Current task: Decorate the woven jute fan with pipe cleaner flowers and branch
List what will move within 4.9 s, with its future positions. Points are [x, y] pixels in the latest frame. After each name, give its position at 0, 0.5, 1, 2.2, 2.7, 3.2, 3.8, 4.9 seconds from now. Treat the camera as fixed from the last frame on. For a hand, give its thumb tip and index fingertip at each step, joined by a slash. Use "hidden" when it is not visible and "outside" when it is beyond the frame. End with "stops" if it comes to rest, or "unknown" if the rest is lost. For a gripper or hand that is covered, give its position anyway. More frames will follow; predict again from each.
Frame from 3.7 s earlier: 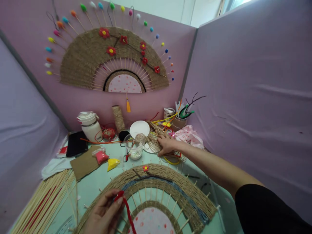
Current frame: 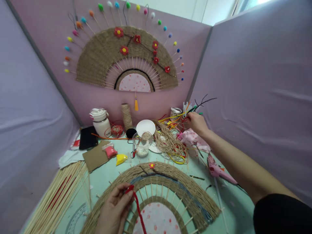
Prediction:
red pipe cleaner flower: [130, 189] [130, 190] [131, 221] hidden outside [87, 209] [100, 213] [113, 224]
red-handled scissors: [184, 121] [184, 124] [171, 165] outside outside outside outside outside
left hand: [134, 191]/[129, 185] [134, 192]/[129, 185] [136, 228]/[132, 217] outside outside [92, 206]/[85, 206] [98, 218]/[95, 212] [112, 230]/[110, 220]
right hand: [188, 117]/[186, 118] [185, 122]/[190, 123] [177, 162]/[178, 159] outside outside outside outside outside

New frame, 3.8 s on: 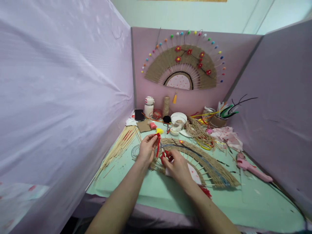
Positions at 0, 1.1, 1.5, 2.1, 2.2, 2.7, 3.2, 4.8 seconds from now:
red pipe cleaner flower: [158, 135] [164, 140] [164, 141] [167, 144] [167, 145] [168, 146] [168, 145] [163, 139]
red-handled scissors: [164, 155] [167, 155] [167, 155] [168, 158] [168, 158] [169, 159] [171, 159] [181, 151]
left hand: [158, 135]/[155, 135] [165, 140]/[162, 140] [165, 141]/[162, 141] [167, 145]/[164, 144] [167, 145]/[164, 144] [168, 146]/[165, 145] [168, 146]/[165, 145] [162, 140]/[160, 138]
right hand: [165, 157]/[168, 159] [166, 157]/[170, 161] [166, 157]/[171, 161] [167, 160]/[170, 163] [169, 160]/[171, 163] [168, 161]/[173, 165] [169, 161]/[174, 164] [179, 152]/[185, 157]

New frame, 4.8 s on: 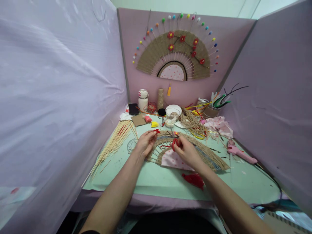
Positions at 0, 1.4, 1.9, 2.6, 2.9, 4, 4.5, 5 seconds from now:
red pipe cleaner flower: [157, 131] [153, 128] [153, 129] [155, 129] [163, 132] [168, 137] stops
red-handled scissors: [175, 141] [222, 132] stops
short red pipe cleaner piece: [166, 146] [166, 146] [166, 145] [225, 117] hidden hidden hidden hidden
left hand: [156, 132]/[154, 131] [152, 130]/[150, 128] [152, 130]/[150, 129] [155, 131]/[153, 129] [164, 134]/[162, 132] [167, 136]/[166, 137] [167, 135]/[167, 135] [166, 139]/[166, 138]
right hand: [173, 143]/[179, 146] [218, 125]/[220, 125] [170, 143]/[169, 144] [228, 115]/[225, 110] [183, 128]/[180, 128] [170, 137]/[169, 137] [170, 136]/[169, 136] [168, 138]/[168, 138]

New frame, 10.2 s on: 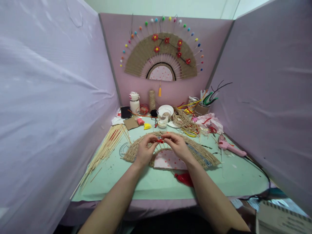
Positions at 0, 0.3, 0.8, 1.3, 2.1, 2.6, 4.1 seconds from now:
left hand: [159, 142]/[159, 139] [161, 144]/[161, 143] [162, 146]/[163, 143] [163, 146]/[163, 145] [160, 144]/[160, 142] [161, 145]/[161, 144] [162, 142]/[159, 142]
right hand: [164, 139]/[161, 137] [164, 142]/[161, 141] [166, 144]/[164, 145] [165, 144]/[167, 147] [163, 144]/[161, 144] stops

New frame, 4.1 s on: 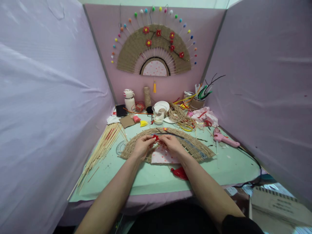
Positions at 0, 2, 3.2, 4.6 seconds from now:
red pipe cleaner flower: [156, 138] [150, 135] [149, 134] [151, 137]
pink hot glue gun: [224, 139] [224, 139] hidden [181, 144]
left hand: [157, 138]/[155, 138] [149, 136]/[149, 133] [149, 136]/[149, 132] [152, 138]/[153, 135]
right hand: [159, 137]/[159, 142] [242, 150]/[235, 143] unknown

